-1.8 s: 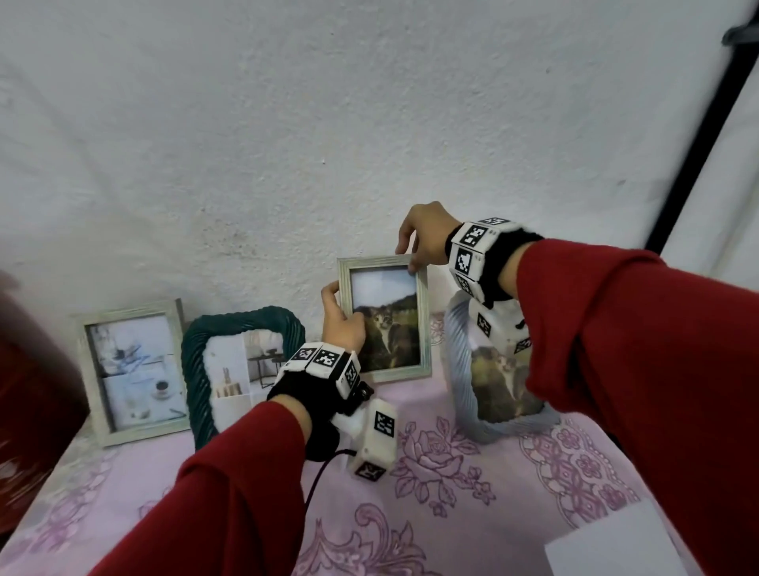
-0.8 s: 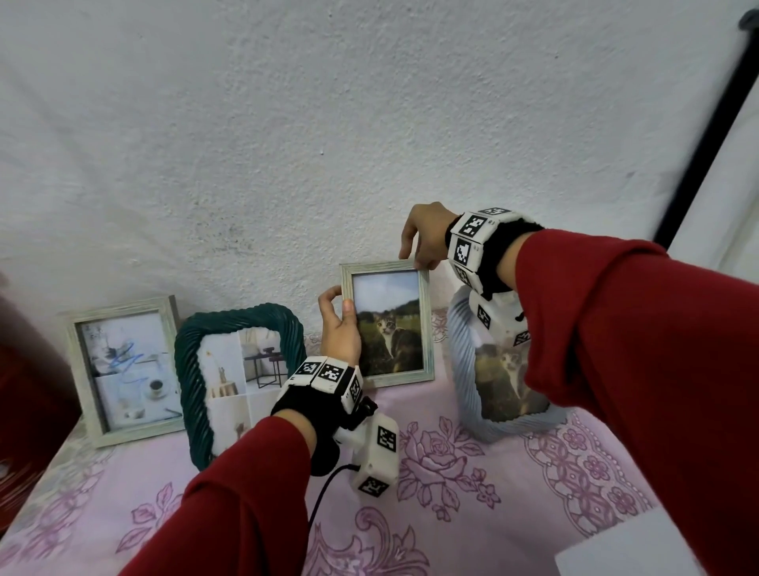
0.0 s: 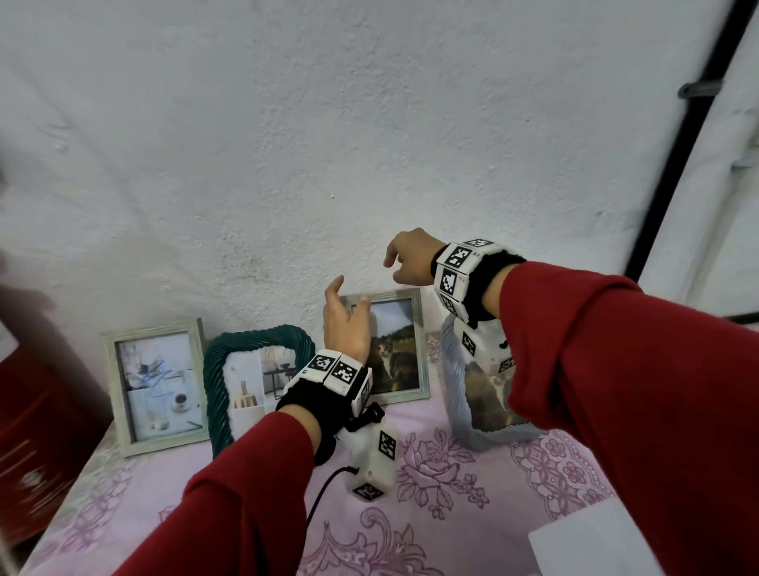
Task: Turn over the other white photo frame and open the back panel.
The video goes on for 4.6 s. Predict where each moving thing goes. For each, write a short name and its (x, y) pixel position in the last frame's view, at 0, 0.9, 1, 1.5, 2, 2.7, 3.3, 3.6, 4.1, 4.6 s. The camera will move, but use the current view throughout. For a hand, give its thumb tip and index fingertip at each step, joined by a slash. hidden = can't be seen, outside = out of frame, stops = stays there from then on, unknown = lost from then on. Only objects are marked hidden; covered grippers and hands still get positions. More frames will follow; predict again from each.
pale wooden photo frame: (160, 385) (160, 385) (160, 385) (160, 385) (148, 389) (46, 366) outside outside outside outside
left hand: (363, 298)/(341, 277) (159, 301)/(161, 267) (133, 310)/(137, 276) (72, 363)/(74, 336) (115, 366)/(104, 342) (9, 336)/(2, 313) outside outside outside/(184, 563) outside
right hand: (400, 271)/(388, 265) (252, 246)/(255, 251) (232, 254)/(237, 261) (160, 324)/(168, 307) (184, 324)/(180, 318) (112, 288)/(105, 272) (38, 315)/(103, 242) (212, 460)/(179, 420) outside/(335, 575) outside

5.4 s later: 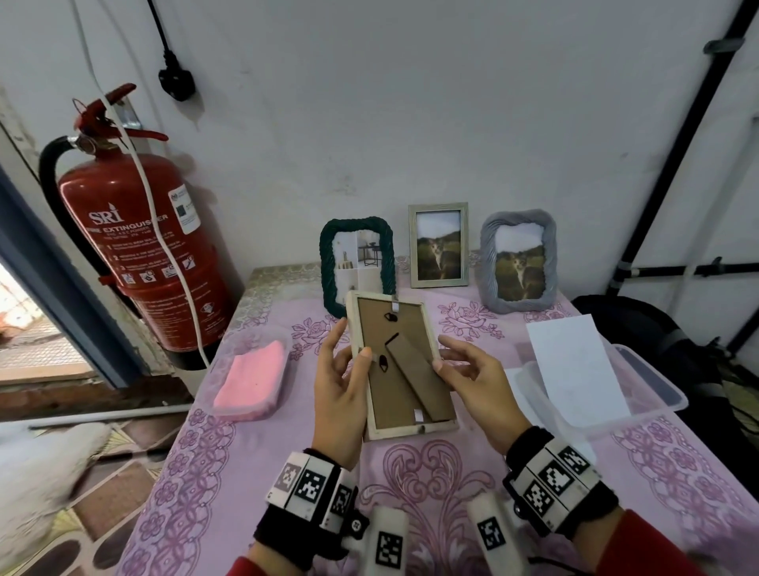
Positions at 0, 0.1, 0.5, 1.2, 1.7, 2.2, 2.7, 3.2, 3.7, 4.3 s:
pale wooden photo frame: (401, 363) (403, 374) (405, 408) (405, 413) stops
brown back panel with stand: (401, 363) (403, 374) (405, 408) stops
left hand: (366, 351)/(351, 319) (364, 361)/(357, 337) (367, 395)/(358, 385) (372, 391)/(355, 392) (366, 397)/(355, 392) (370, 402)/(356, 394) (365, 409)/(355, 395) (365, 410)/(356, 394) (404, 452)/(394, 433) (406, 473)/(414, 443)
right hand: (437, 361)/(439, 334) (441, 373)/(441, 346) (438, 399)/(436, 377) (422, 394)/(440, 383) (426, 399)/(441, 383) (428, 400)/(441, 386) (431, 404)/(439, 385) (434, 410)/(438, 386) (414, 363)/(412, 345) (385, 368)/(398, 359)

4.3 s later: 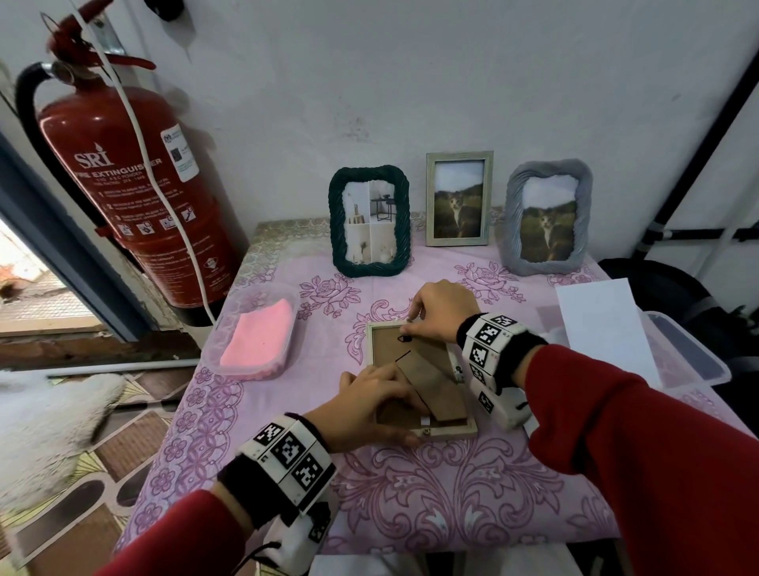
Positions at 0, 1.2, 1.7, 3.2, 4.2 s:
left hand: (421, 438)/(429, 408) (424, 441)/(417, 415) (422, 444)/(419, 419) (420, 448)/(401, 436) (390, 384)/(384, 352)
right hand: (398, 329)/(412, 321) (419, 325)/(413, 318) (421, 326)/(412, 319) (421, 323)/(414, 318) (408, 388)/(444, 375)

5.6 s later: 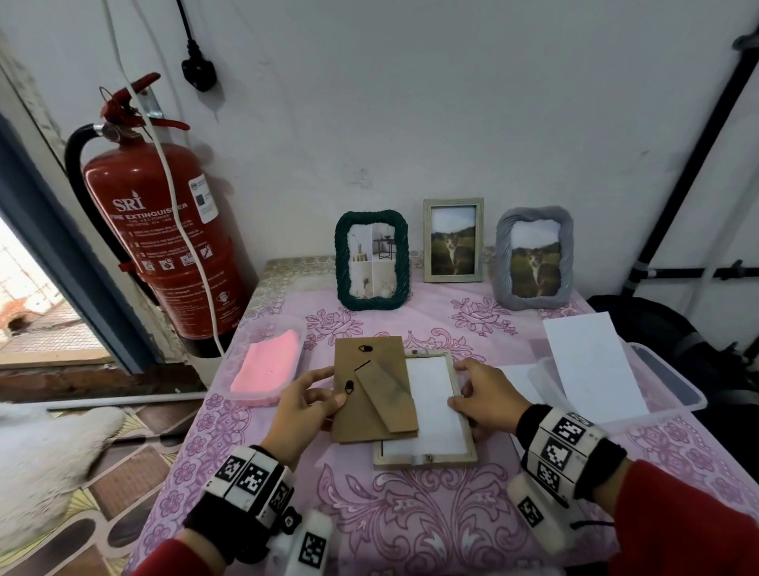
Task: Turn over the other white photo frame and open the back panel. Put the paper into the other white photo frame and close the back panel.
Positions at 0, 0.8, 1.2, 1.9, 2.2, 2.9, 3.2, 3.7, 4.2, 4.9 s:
pale wooden photo frame: (425, 407) (440, 405) (432, 404) (425, 403) (427, 401) (425, 402) (427, 404) (428, 406) (442, 405) (442, 405)
brown back panel with stand: (374, 388) (345, 411) (342, 408) (334, 386) stops
white-backed paper insert: (429, 406) (429, 406) (429, 406) (429, 406) (427, 400) (428, 398) (425, 397) (424, 394) (451, 362) (540, 406)
left hand: (343, 394)/(341, 366) (326, 410)/(320, 380) (369, 428)/(364, 385) (399, 444)/(397, 356) (406, 444)/(400, 356) (410, 448)/(412, 362) (401, 399)/(390, 329) (399, 396)/(393, 353) (422, 370)/(408, 338) (511, 409)/(490, 374)
right hand: (450, 399)/(450, 366) (476, 391)/(466, 376) (462, 396)/(453, 375) (450, 399)/(450, 367) (450, 398)/(450, 367) (449, 397)/(448, 368) (448, 398)/(448, 364) (448, 397)/(450, 364) (527, 375)/(528, 352) (553, 383)/(551, 367)

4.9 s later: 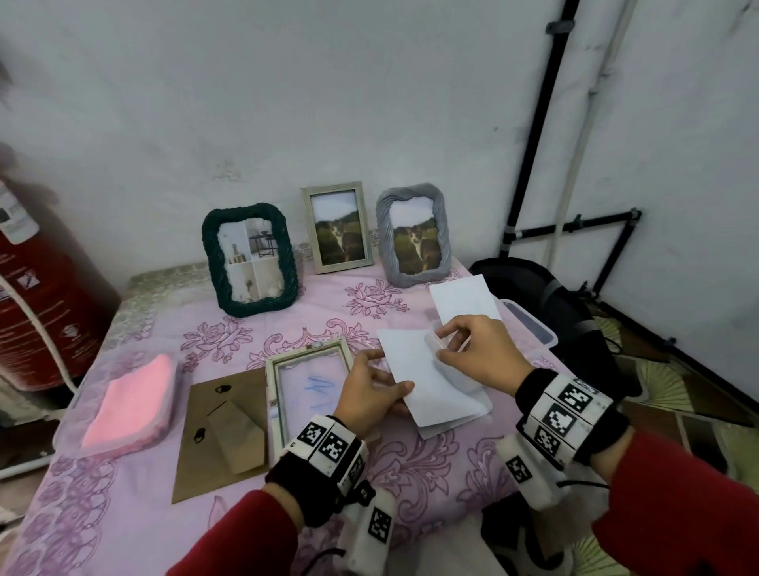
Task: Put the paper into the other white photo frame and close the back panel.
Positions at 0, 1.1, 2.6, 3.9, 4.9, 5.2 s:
white-backed paper insert: (429, 376) (411, 355) stops
white photo paper sheet: (466, 302) (481, 324) (319, 331) (282, 403) (273, 424) (273, 424)
left hand: (407, 385)/(386, 355) (419, 323)/(412, 313) (305, 332)/(296, 288) (297, 408)/(277, 346) (255, 406)/(232, 375) (243, 426)/(214, 401)
right hand: (439, 352)/(436, 337) (498, 313)/(494, 301) (368, 317)/(366, 252) (337, 395)/(332, 329) (353, 392)/(340, 350) (353, 394)/(344, 368)

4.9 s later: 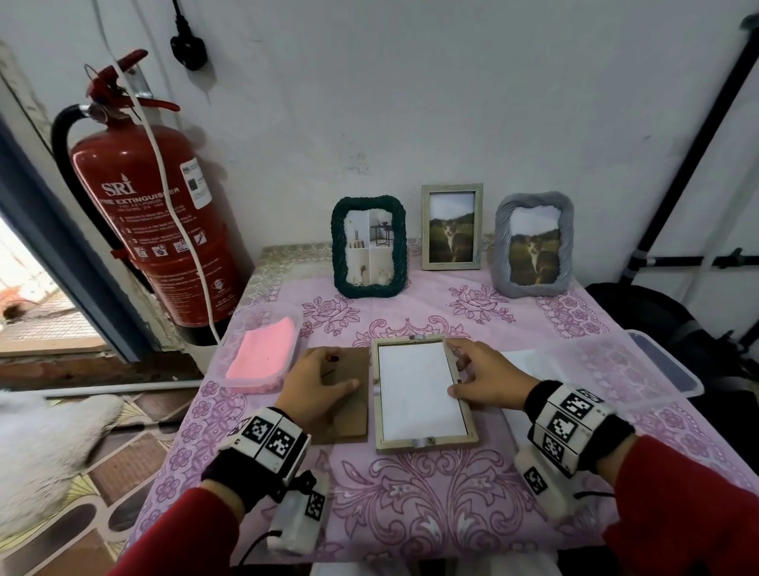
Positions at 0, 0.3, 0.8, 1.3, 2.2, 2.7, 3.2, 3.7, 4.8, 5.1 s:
brown back panel with stand: (343, 395) (333, 396) (337, 399) (338, 389) (365, 365) (409, 385) (423, 385) stops
left hand: (358, 380)/(339, 348) (344, 396)/(321, 368) (353, 402)/(321, 361) (336, 369)/(313, 329) (346, 349)/(332, 323) (384, 372)/(366, 351) (400, 381)/(379, 362) (402, 391)/(379, 359) (378, 389)/(381, 372) (382, 388)/(382, 372)
right hand: (449, 389)/(440, 347) (449, 392)/(442, 364) (448, 394)/(441, 351) (447, 394)/(441, 352) (447, 395)/(447, 346) (445, 380)/(440, 350) (436, 387)/(440, 346) (440, 392)/(444, 345) (460, 393)/(452, 354) (458, 393)/(452, 353)

